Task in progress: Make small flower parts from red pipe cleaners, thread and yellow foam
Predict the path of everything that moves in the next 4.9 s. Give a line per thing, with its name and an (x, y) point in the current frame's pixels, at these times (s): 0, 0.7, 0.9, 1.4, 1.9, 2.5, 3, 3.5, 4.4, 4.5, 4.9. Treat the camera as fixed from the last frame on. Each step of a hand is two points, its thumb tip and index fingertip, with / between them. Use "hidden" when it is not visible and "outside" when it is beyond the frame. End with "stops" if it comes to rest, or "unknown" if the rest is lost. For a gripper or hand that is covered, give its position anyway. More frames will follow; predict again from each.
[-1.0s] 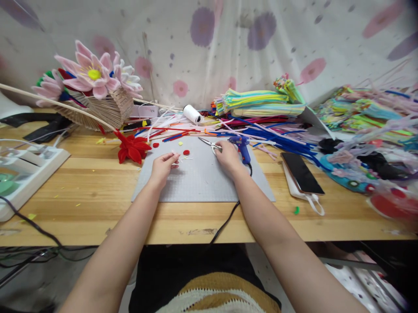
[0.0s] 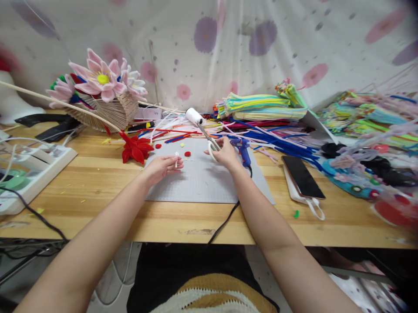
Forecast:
white-handled scissors: (211, 143) (200, 167) (198, 166) (191, 165) (171, 165) (171, 168) (202, 146) (209, 150) (213, 150) stops
small white strip: (177, 161) (178, 159) (176, 160) (169, 162) (149, 164) (127, 168) (171, 152) (146, 166) (199, 168) stops
left hand: (179, 158)/(181, 160) (180, 161)/(181, 161) (179, 162)/(180, 162) (173, 162)/(174, 162) (151, 164)/(153, 163) (134, 163)/(136, 164) (174, 152)/(174, 154) (151, 164)/(151, 165) (204, 171)/(203, 160) (202, 171)/(202, 158) (176, 155)/(175, 148)
right hand: (209, 152)/(216, 144) (196, 178)/(201, 170) (194, 177)/(200, 170) (188, 176)/(195, 170) (167, 172)/(181, 168) (171, 178)/(178, 166) (203, 156)/(207, 150) (211, 156)/(215, 150) (216, 153)/(217, 150) (217, 151)/(216, 150) (216, 148)/(213, 154)

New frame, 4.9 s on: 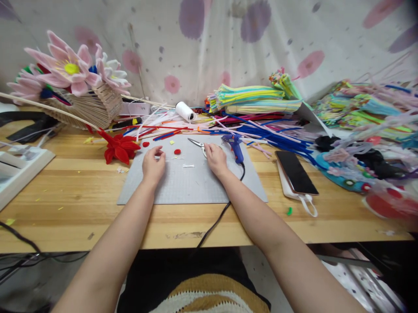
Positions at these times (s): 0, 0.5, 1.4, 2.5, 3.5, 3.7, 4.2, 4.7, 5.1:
pastel pipe cleaner bundle: (254, 96) (254, 96) (254, 96) (254, 96) (249, 94) (248, 94) (253, 110) (254, 105) (252, 109)
left hand: (164, 154)/(163, 146) (165, 147)/(163, 153) (166, 146)/(167, 142) (172, 141)/(174, 135) (165, 145)/(167, 138) (167, 140)/(170, 135) (192, 121)/(196, 117) (238, 118)/(244, 97) (237, 118)/(241, 108)
right hand: (206, 145)/(205, 151) (204, 147)/(204, 154) (200, 150)/(197, 146) (211, 122)/(206, 121) (243, 109)/(242, 88) (243, 110)/(242, 87) (248, 116)/(245, 104) (255, 102)/(254, 88) (247, 99)/(244, 101)

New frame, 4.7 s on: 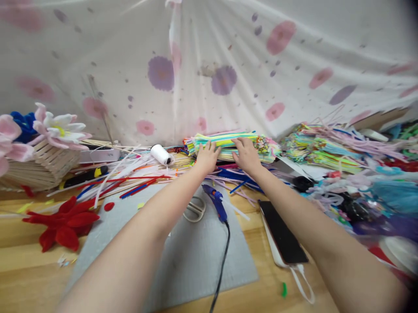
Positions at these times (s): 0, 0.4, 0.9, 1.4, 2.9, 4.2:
long yellow foam strip: hidden (257, 140) (257, 140) (252, 138) (107, 265) (102, 193)
pastel pipe cleaner bundle: (233, 153) (231, 156) (231, 160) (230, 161) (243, 196) (243, 196)
left hand: (218, 167)/(222, 146) (217, 168)/(220, 157) (217, 169)/(222, 159) (216, 167)/(222, 160) (125, 269)/(133, 245) (111, 243)/(117, 222)
right hand: (233, 152)/(231, 139) (225, 145)/(223, 146) (227, 143)/(226, 143) (224, 142)/(223, 144) unknown

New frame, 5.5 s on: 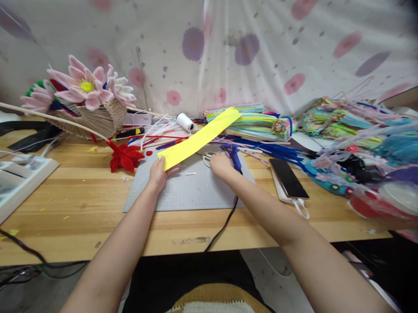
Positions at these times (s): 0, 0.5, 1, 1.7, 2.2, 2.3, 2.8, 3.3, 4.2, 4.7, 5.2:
white-handled scissors: (207, 159) (210, 168) (212, 162) (209, 163) (204, 165) (203, 165) (201, 166) (199, 164) (209, 171) (216, 171) (216, 171)
long yellow foam strip: (199, 139) (198, 139) (200, 134) (210, 129) (212, 131) (212, 131) (213, 130) (213, 131) (217, 130) (216, 131) (219, 83)
left hand: (166, 156)/(170, 154) (164, 155)/(165, 157) (165, 153)/(165, 151) (184, 151)/(183, 145) (184, 151)/(183, 150) (183, 152)/(182, 150) (183, 153)/(183, 151) (182, 151)/(183, 153) (163, 154)/(162, 156) (158, 157)/(156, 160) (160, 157)/(159, 160)
right hand: (214, 162)/(213, 160) (221, 173)/(220, 165) (216, 175)/(219, 169) (207, 169)/(209, 172) (201, 167)/(204, 175) (200, 168)/(204, 175) (198, 173)/(205, 175) (196, 170)/(202, 173) (211, 177)/(217, 175) (204, 146)/(209, 139) (236, 80)/(239, 70)

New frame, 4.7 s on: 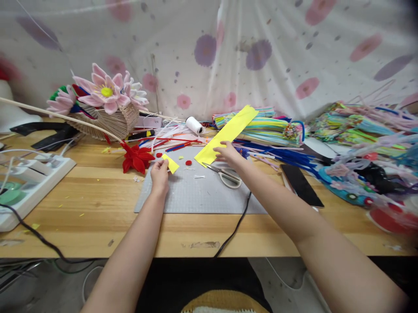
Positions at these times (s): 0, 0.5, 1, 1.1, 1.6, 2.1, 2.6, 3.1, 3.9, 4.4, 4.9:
white-handled scissors: (223, 175) (223, 175) (223, 175) (223, 175) (223, 175) (223, 175) (223, 175) (221, 174) (207, 163) (197, 169) (197, 168)
long yellow foam strip: (227, 135) (233, 88) (265, 116) stops
small yellow foam piece: (170, 163) (173, 163) (174, 163) (175, 163) (185, 161) (189, 165) (187, 164) (182, 162) (174, 159) stops
left hand: (169, 159)/(166, 162) (170, 159)/(169, 162) (172, 158)/(171, 161) (173, 159)/(171, 161) (177, 160)/(181, 161) (189, 166)/(190, 164) (189, 165)/(187, 164) (181, 162)/(180, 162) (173, 159)/(173, 159) (173, 161)/(172, 160) (174, 161)/(172, 162)
right hand: (214, 149)/(219, 142) (248, 85)/(251, 75) unknown

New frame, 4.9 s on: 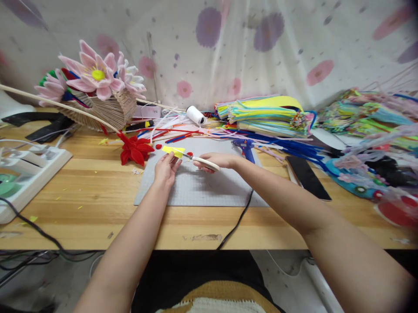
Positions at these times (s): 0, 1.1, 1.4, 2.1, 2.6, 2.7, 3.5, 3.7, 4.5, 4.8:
white-handled scissors: (198, 160) (198, 161) (198, 160) (197, 160) (195, 160) (194, 160) (181, 155) (176, 154) (218, 153) (224, 154)
small yellow foam piece: (174, 151) (174, 152) (174, 151) (178, 152) (178, 152) (178, 152) (168, 151) (160, 152) (183, 155) (194, 157)
left hand: (174, 152)/(171, 154) (173, 153)/(172, 153) (173, 153)/(172, 153) (173, 151)/(173, 153) (174, 151)/(173, 153) (174, 151)/(173, 153) (165, 150)/(165, 150) (157, 150)/(156, 151) (183, 153)/(179, 155) (196, 157)/(191, 159)
right hand: (191, 165)/(199, 169) (192, 167)/(201, 169) (192, 168)/(203, 169) (190, 168)/(201, 168) (187, 166)/(198, 167) (187, 167)/(199, 168) (175, 162)/(186, 161) (171, 161)/(184, 160) (220, 155)/(220, 151) (196, 163)/(199, 154)

